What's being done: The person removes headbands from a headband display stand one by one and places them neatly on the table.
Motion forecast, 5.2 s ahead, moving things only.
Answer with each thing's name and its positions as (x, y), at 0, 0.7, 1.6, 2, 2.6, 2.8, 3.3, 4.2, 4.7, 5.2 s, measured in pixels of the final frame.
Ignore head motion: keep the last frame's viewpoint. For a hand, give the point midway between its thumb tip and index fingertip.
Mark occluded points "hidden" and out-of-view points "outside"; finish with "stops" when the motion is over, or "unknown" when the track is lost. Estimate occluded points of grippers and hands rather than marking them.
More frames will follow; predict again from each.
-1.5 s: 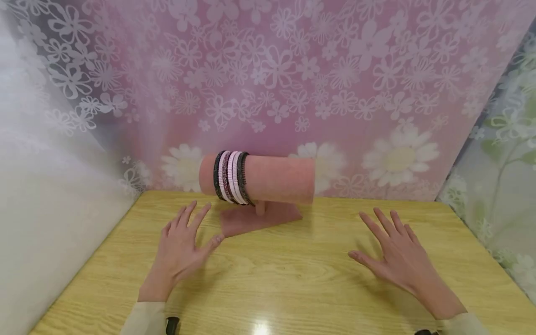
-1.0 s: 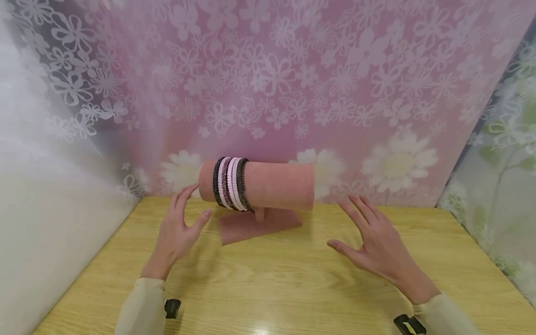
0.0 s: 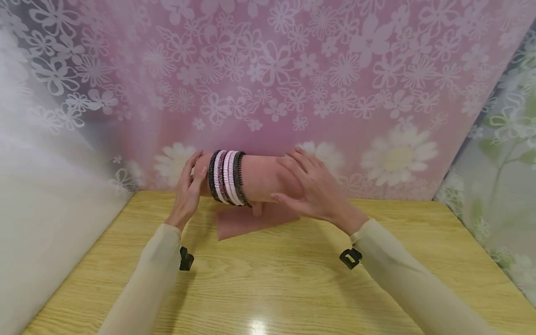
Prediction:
black toothed headband: (237, 177) (237, 177) (237, 177) (237, 174) (240, 174) (240, 173) (243, 174) (247, 175) (252, 176) (260, 175)
right hand: (282, 178) (252, 170) (250, 169) (243, 166) (245, 168) (244, 168) (246, 170) (251, 172) (256, 172) (264, 172)

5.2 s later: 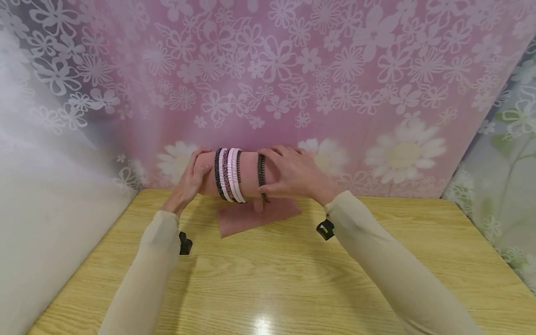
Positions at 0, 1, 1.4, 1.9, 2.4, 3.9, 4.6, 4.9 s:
black toothed headband: (261, 174) (269, 175) (275, 175) (279, 175) (283, 175) (298, 175) (307, 174) (308, 173)
right hand: (266, 170) (273, 170) (278, 170) (282, 171) (286, 172) (301, 172) (308, 173) (310, 173)

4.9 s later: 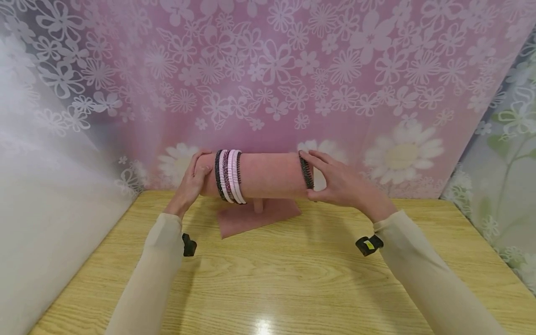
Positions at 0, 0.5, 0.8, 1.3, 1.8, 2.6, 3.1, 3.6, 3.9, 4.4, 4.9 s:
black toothed headband: (307, 174) (305, 171) (305, 170) (308, 170) (314, 169) (341, 181) (354, 193) (369, 203) (378, 210) (391, 216) (409, 218)
right hand: (309, 174) (312, 178) (314, 181) (317, 183) (324, 183) (350, 198) (363, 209) (376, 219) (385, 226) (401, 232) (418, 233)

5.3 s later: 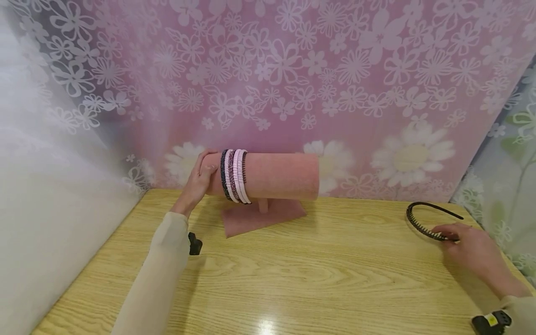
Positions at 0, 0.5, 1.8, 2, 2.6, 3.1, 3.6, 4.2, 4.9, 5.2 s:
black toothed headband: (431, 221) (439, 222) (440, 220) stops
right hand: (441, 236) (448, 235) (441, 229) (428, 224) (395, 211) (369, 201) (343, 193) (317, 182) (286, 170) (276, 168)

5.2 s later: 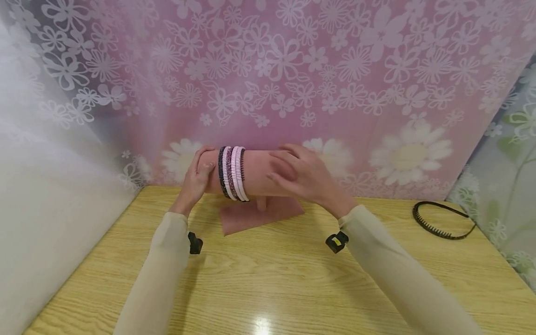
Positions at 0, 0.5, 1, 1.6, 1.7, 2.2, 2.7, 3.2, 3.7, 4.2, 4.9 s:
pale pink headband with black teeth: (239, 173) (239, 173) (239, 173) (239, 172) (239, 172) (242, 172) (242, 171) (247, 172) (254, 173) (262, 174) (271, 173)
right hand: (276, 165) (260, 160) (252, 158) (244, 161) (244, 162) (248, 163) (247, 163) (252, 164) (259, 165) (268, 166) (276, 166)

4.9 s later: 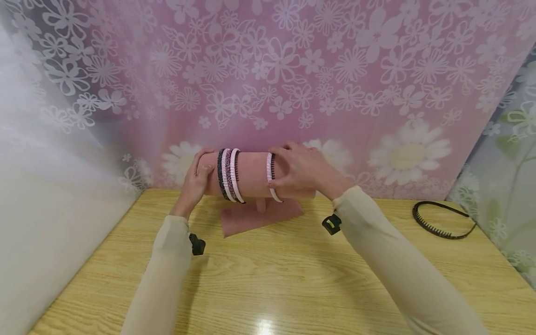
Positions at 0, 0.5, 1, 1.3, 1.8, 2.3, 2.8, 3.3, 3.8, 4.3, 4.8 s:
pale pink headband with black teeth: (270, 175) (278, 174) (286, 174) (289, 174) (296, 174) (302, 174) (306, 173) (306, 171) (307, 170) (312, 169) (320, 171)
right hand: (274, 167) (282, 168) (289, 169) (293, 169) (300, 169) (305, 169) (308, 169) (310, 171) (313, 176) (319, 182) (331, 186)

